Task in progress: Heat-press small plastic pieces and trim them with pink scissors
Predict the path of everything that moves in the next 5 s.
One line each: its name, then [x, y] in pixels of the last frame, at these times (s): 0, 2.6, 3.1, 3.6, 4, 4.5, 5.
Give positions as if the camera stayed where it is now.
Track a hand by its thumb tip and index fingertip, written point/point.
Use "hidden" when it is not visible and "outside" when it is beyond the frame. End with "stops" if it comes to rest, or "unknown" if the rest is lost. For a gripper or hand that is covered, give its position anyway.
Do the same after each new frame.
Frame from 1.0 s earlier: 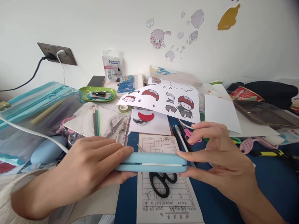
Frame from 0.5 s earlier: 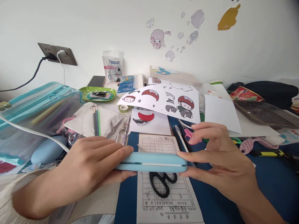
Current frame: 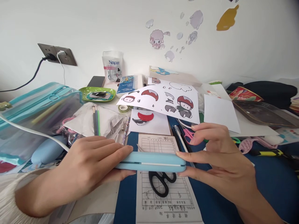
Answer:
light blue mini hair straightener: [141, 162] hidden [136, 156] [137, 157] [142, 150] stops

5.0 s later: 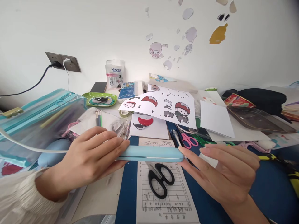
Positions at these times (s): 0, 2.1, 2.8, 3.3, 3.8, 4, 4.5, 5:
light blue mini hair straightener: [141, 154] [147, 161] [143, 156] [142, 156] [142, 155] [141, 155] [142, 154] [147, 160]
left hand: [126, 156]/[127, 144] [124, 151]/[126, 146] [124, 154]/[126, 145] [126, 154]/[127, 145] [127, 153]/[128, 145] [126, 153]/[128, 145] [127, 154]/[128, 142] [129, 162]/[134, 142]
right hand: [179, 154]/[182, 151] [192, 171]/[199, 184] unknown

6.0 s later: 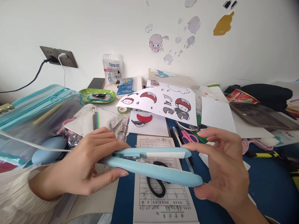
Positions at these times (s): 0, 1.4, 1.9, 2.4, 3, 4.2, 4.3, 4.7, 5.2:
light blue mini hair straightener: [144, 162] [143, 156] [138, 141] [133, 134] [126, 126] [136, 132] stops
black tweezers: [182, 142] [182, 142] [182, 142] [177, 135] [190, 127] [172, 136] [170, 136] [172, 137] [167, 137]
left hand: [127, 167]/[132, 152] [125, 159]/[132, 145] [123, 149]/[129, 130] unknown
right hand: [195, 190]/[184, 149] [184, 158]/[186, 148] [195, 135]/[190, 135] [168, 138]/[176, 142] [194, 117]/[181, 122] unknown

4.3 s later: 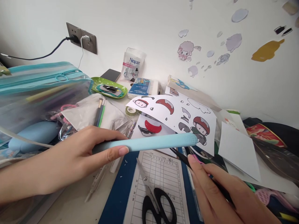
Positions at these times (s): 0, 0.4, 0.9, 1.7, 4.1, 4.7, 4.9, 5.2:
black tweezers: [199, 170] [198, 171] [194, 170] [193, 170] [184, 170] [184, 169] [184, 168] [181, 171]
left hand: [130, 147]/[126, 151] [127, 150]/[124, 154] [126, 148]/[122, 157] [125, 148]/[122, 156] [128, 149]/[127, 147] [126, 148]/[124, 147] [129, 145]/[122, 150] [132, 149]/[122, 164]
right hand: [199, 183]/[187, 165] [198, 184]/[185, 168] [192, 169]/[188, 161] [191, 167]/[186, 160] [187, 177]/[180, 166] [185, 182]/[178, 172] [182, 175]/[182, 160] [183, 178]/[178, 163]

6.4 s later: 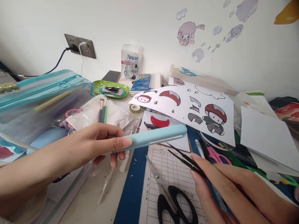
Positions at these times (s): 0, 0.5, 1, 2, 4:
light blue mini hair straightener: [142, 139] [147, 149] [157, 166] hidden [148, 137]
black tweezers: [195, 166] [215, 152] [256, 170] [250, 154] [204, 160]
left hand: [136, 152]/[125, 158] [138, 155]/[130, 160] [133, 172]/[138, 154] unknown
right hand: [198, 177]/[194, 159] [198, 154]/[190, 144] [190, 179]/[192, 159] [244, 167]/[214, 136] [206, 160]/[194, 159]

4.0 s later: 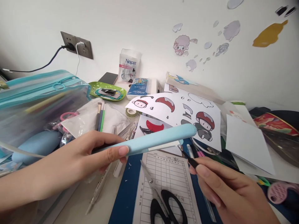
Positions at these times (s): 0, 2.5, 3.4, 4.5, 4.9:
light blue mini hair straightener: [144, 142] hidden [146, 148] [144, 145] [145, 143]
black tweezers: [195, 165] [184, 170] [188, 169] [200, 174] [191, 193]
right hand: [197, 165]/[186, 164] [175, 185]/[173, 165] [189, 173]/[189, 168] [196, 171]/[196, 167] [216, 152]/[205, 160]

